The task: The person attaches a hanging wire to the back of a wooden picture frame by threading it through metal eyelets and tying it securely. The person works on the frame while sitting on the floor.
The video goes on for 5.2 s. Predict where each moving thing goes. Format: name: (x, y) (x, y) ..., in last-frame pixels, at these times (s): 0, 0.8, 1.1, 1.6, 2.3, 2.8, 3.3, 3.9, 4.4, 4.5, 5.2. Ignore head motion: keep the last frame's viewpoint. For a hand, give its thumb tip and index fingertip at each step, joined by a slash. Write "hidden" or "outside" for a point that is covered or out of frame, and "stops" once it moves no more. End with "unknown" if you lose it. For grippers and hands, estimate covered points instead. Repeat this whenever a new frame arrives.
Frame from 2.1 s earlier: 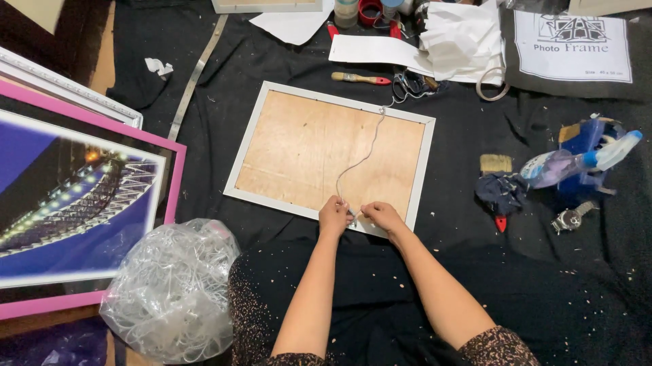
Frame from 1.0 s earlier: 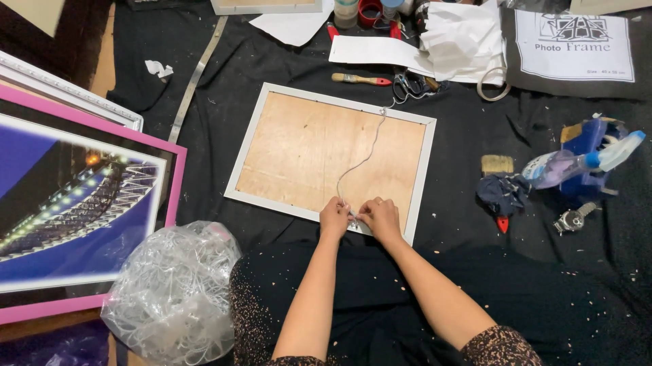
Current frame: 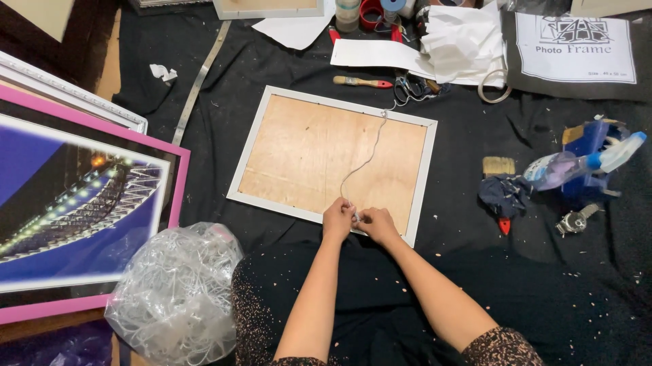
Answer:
left hand: (354, 208)/(352, 208) (349, 207)/(348, 208) (348, 207)/(347, 207) (352, 207)/(350, 208) (351, 208)/(349, 208) (358, 224)/(356, 222) (357, 222)/(356, 222) (355, 222)/(355, 222) (353, 220)/(351, 221) (351, 220)/(350, 219) (354, 227)/(353, 225)

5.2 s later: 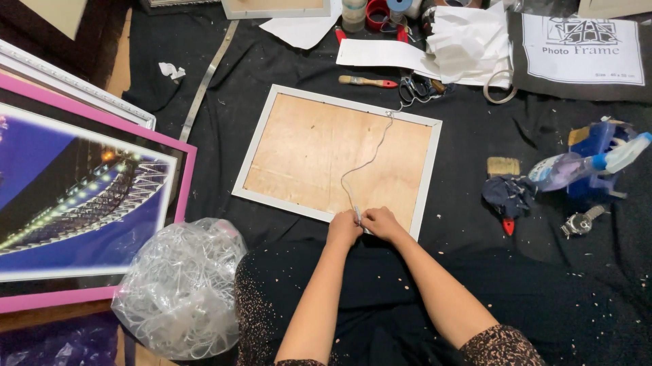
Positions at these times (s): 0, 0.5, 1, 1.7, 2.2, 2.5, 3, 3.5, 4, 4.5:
left hand: (357, 226)/(356, 224) (359, 222)/(358, 221) (361, 219)/(354, 218) (353, 207)/(351, 205) (354, 203)/(353, 202) (355, 204)/(353, 204) (355, 204)/(349, 207) (359, 204)/(357, 207) (354, 198)/(349, 203) (347, 195)/(345, 200)
right hand: (357, 221)/(360, 223) (361, 218)/(363, 223) (362, 220)/(360, 219) (358, 222)/(359, 220) (362, 216)/(364, 211) (364, 214)/(362, 210) (366, 213)/(364, 208) (358, 209)/(358, 207) (357, 212)/(356, 212) (354, 213)/(353, 212)

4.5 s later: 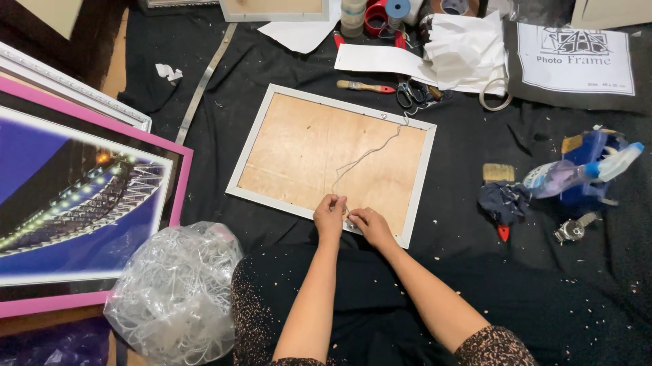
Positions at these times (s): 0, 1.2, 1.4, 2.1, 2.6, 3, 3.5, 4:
white picture frame with wooden backing: (332, 161) (332, 161) (332, 161) (331, 165) (329, 166) (330, 162) (334, 151) (330, 147)
left hand: (343, 198)/(341, 203) (352, 216)/(346, 214) (351, 216)/(345, 215) (333, 207)/(328, 206) (328, 217)/(299, 221) (324, 215)/(304, 218) (329, 209)/(309, 206) (323, 203)/(304, 199)
right hand: (350, 217)/(350, 216) (355, 231)/(356, 229) (355, 233)/(354, 231) (403, 198)/(405, 196) (405, 211)/(414, 207) (403, 213)/(411, 210) (397, 217)/(413, 214) (394, 222)/(393, 215)

